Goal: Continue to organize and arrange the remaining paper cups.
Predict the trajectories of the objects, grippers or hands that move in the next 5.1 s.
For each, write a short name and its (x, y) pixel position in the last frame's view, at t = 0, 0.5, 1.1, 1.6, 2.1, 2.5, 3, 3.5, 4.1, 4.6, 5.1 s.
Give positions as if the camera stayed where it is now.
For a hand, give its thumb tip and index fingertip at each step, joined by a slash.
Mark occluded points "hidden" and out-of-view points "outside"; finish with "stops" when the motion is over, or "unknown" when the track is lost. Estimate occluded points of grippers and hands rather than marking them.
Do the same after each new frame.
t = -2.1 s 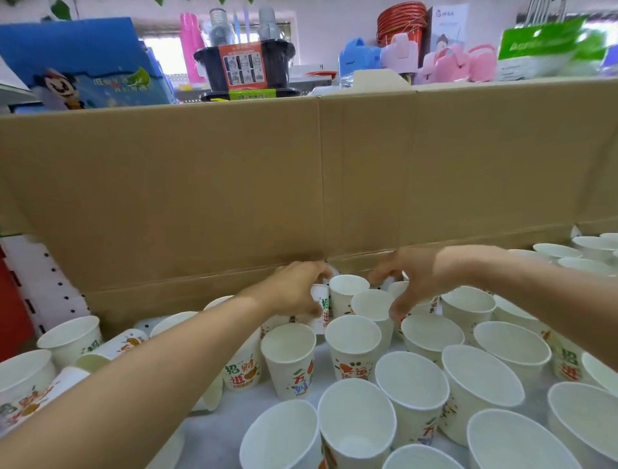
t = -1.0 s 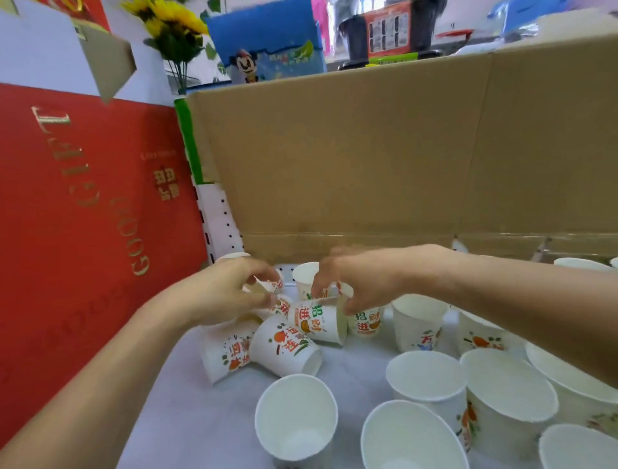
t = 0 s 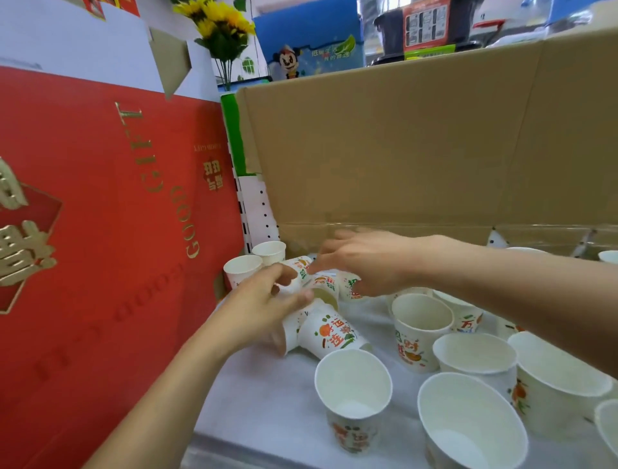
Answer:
paper cup with orange fruit print: (287, 329) (270, 321) (245, 342) stops
paper cup with orange fruit print: (331, 334) (331, 334) (331, 334) (349, 326) (367, 328) stops
paper cup with green and red characters: (323, 288) (311, 290) (375, 310) (377, 297) (379, 285) stops
paper cup with green and red characters: hidden (271, 294) (271, 294) (291, 304) (301, 310) (299, 316) stops
paper cup with green and red characters: (299, 268) (299, 268) (299, 268) (299, 268) (299, 268) (288, 269) (313, 273) (325, 264) (327, 259) stops
paper cup with green and red characters: (269, 252) (269, 252) (269, 252) (269, 252) (269, 252) (269, 252) (269, 252) (275, 257) (295, 259) (299, 248) (299, 248)
paper cup with green and red characters: (242, 270) (242, 270) (242, 270) (242, 270) (242, 270) (246, 277) (247, 284) (251, 278) stops
left hand: (316, 294)/(301, 274) (279, 332)/(268, 296) (290, 288)/(274, 256) (302, 314)/(301, 285) (302, 311)/(294, 304) (258, 245)/(254, 238) (269, 267)/(254, 236) (291, 246)/(261, 242) (304, 256)/(294, 236) (333, 248)/(338, 240) (347, 254)/(357, 244)
right hand: (351, 279)/(308, 270) (327, 306)/(293, 270) (344, 297)/(317, 264) (336, 314)/(337, 312) (342, 272)/(340, 276) (302, 263)/(275, 270) (327, 269)/(323, 270) (326, 257)/(331, 253) (331, 251)/(331, 251) (358, 257)/(379, 261) (372, 236)/(387, 246)

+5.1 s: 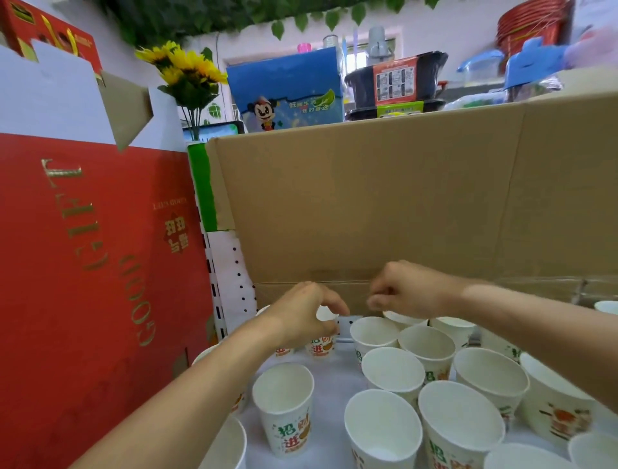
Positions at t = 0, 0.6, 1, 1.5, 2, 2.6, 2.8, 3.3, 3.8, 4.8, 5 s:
paper cup with green and red characters: (220, 377) (220, 377) (220, 377) (220, 377) (220, 377) (220, 377) (220, 377) (220, 377) (223, 379) (227, 382) (263, 372)
paper cup with green and red characters: (427, 352) (427, 352) (427, 352) (427, 352) (427, 352) (427, 352) (434, 356) (407, 363) (381, 350) (371, 386) (349, 375)
left hand: (340, 323)/(349, 309) (368, 322)/(374, 319) (371, 325)/(375, 314) (306, 324)/(311, 318) (355, 371)/(362, 365) (452, 322)/(450, 327) (452, 349)/(425, 366) (451, 346)/(408, 365) (384, 343)/(371, 343) (222, 401)/(221, 384) (256, 373)/(264, 368)
right hand: (366, 301)/(385, 313) (424, 326)/(418, 323) (414, 321)/(407, 325) (362, 360)/(351, 355) (408, 346)/(386, 343) (478, 319)/(457, 316) (476, 322)/(457, 321) (473, 331)/(483, 332) (457, 320)/(445, 307) (357, 392)/(379, 380) (352, 361)/(366, 366)

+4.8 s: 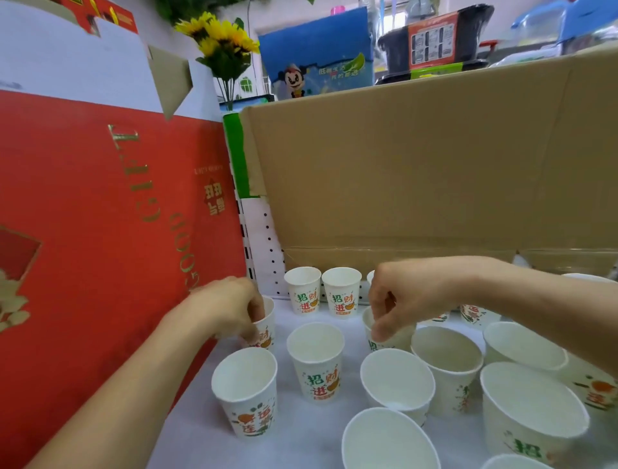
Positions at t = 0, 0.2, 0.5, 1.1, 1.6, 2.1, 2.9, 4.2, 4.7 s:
paper cup with green and red characters: (446, 367) (446, 367) (446, 367) (446, 367) (445, 371) (455, 327) (448, 327) (447, 328) (440, 325)
paper cup with green and red characters: (317, 361) (317, 361) (317, 361) (317, 361) (336, 367) (400, 320) (395, 320) (388, 318) (388, 318)
paper cup with green and red characters: (259, 324) (290, 319) (300, 312) (295, 313) (300, 322) (306, 330) (306, 330) (299, 324) (297, 314)
paper cup with green and red characters: (386, 334) (367, 327) (344, 315) (337, 315) stops
left hand: (255, 341)/(254, 327) (283, 322)/(290, 318) (293, 319)/(301, 316) (294, 314)/(303, 298) (346, 380)/(354, 318) (406, 330)/(411, 281) (402, 331)/(394, 286) (339, 317)/(332, 252) (309, 318)/(301, 259)
right hand: (373, 338)/(394, 330) (370, 315)/(383, 319) (360, 306)/(357, 313) (350, 300)/(342, 295) (448, 390)/(397, 334) (434, 324)/(428, 278) (430, 322)/(437, 279) (419, 313)/(418, 261) (439, 330)/(432, 274)

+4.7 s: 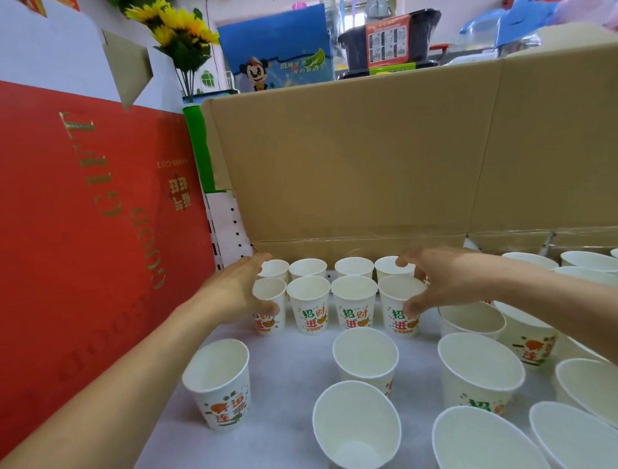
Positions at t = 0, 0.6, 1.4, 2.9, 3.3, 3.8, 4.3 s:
paper cup with orange fruit print: (219, 384) (219, 384) (219, 384) (259, 345) (251, 347) (249, 343) (248, 353)
paper cup with orange fruit print: (365, 360) (365, 360) (365, 360) (313, 346) (309, 343) (305, 340) hidden
paper cup with green and red characters: (268, 306) (269, 305) (269, 306) (264, 292) stops
white printed paper cup: (434, 262) (434, 262) (440, 287) (440, 275) stops
paper cup with orange fruit print: (356, 425) (356, 425) (356, 425) (356, 425) (356, 425) (356, 425) (358, 444)
left hand: (280, 308)/(270, 251) (284, 318)/(273, 253) (289, 314)/(278, 254) (263, 347)/(257, 339) (259, 343)/(257, 338) (248, 344)/(255, 324) outside/(386, 355)
right hand: (401, 309)/(394, 259) (386, 279)/(397, 258) (408, 268)/(405, 249) (290, 344)/(308, 327) (282, 339)/(308, 322) (280, 325)/(304, 306) outside/(386, 420)

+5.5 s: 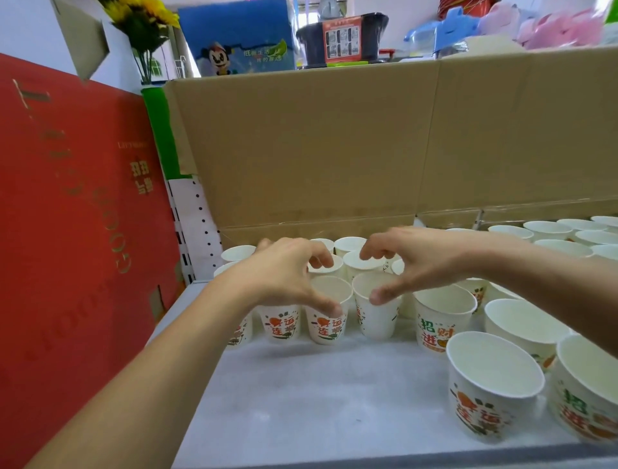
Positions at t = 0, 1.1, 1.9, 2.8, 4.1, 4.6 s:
paper cup with orange fruit print: (327, 309) (327, 308) (322, 298) stops
paper cup with orange fruit print: (491, 385) (491, 385) (491, 385) (227, 374) (211, 347) (210, 349)
paper cup with green and red characters: (585, 389) (585, 389) (585, 389) (319, 365) (276, 338) (275, 340)
left hand: (349, 313)/(335, 266) (327, 303)/(326, 298) (568, 428)/(484, 298) (258, 381)/(225, 319) (241, 363)/(198, 315) (235, 369)/(192, 309)
right hand: (369, 303)/(357, 260) (381, 300)/(379, 300) (600, 347)/(540, 291) (298, 387)/(306, 301) (256, 369)/(282, 297) (252, 365)/(286, 291)

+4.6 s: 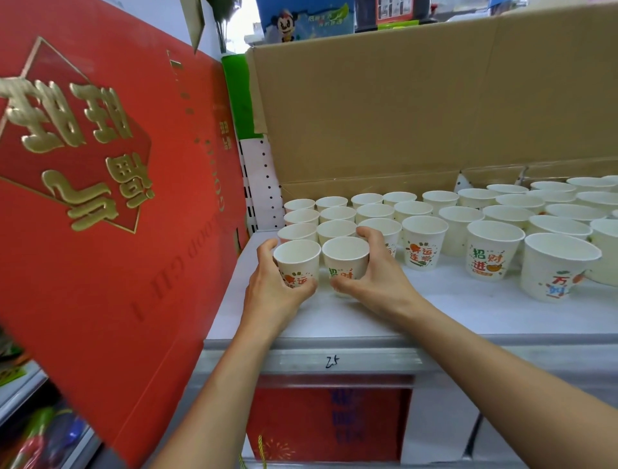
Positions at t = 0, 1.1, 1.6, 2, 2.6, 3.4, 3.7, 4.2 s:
paper cup with green and red characters: (492, 250) (495, 257) (405, 269) (404, 266) (393, 274) stops
paper cup with red and blue characters: (557, 267) (550, 265) (462, 267) (458, 266) (462, 260) stops
paper cup with red and blue characters: hidden (588, 241) (588, 241) (588, 241) (570, 243) (362, 262) (306, 297) (298, 307)
paper cup with orange fruit print: outside outside outside outside outside (458, 249) (360, 298) (353, 301)
left hand: (317, 281)/(281, 236) (509, 251)/(516, 250) (419, 264)/(424, 253) (436, 255)/(433, 226) (579, 231)/(586, 227) (338, 257)/(357, 250) (289, 282)/(302, 288) (287, 304)/(298, 280)
right hand: (331, 278)/(354, 225) (568, 271)/(564, 267) (470, 260)/(459, 258) (472, 262)/(461, 238) outside (494, 250)/(487, 248) (381, 286)/(374, 288) (374, 305)/(361, 290)

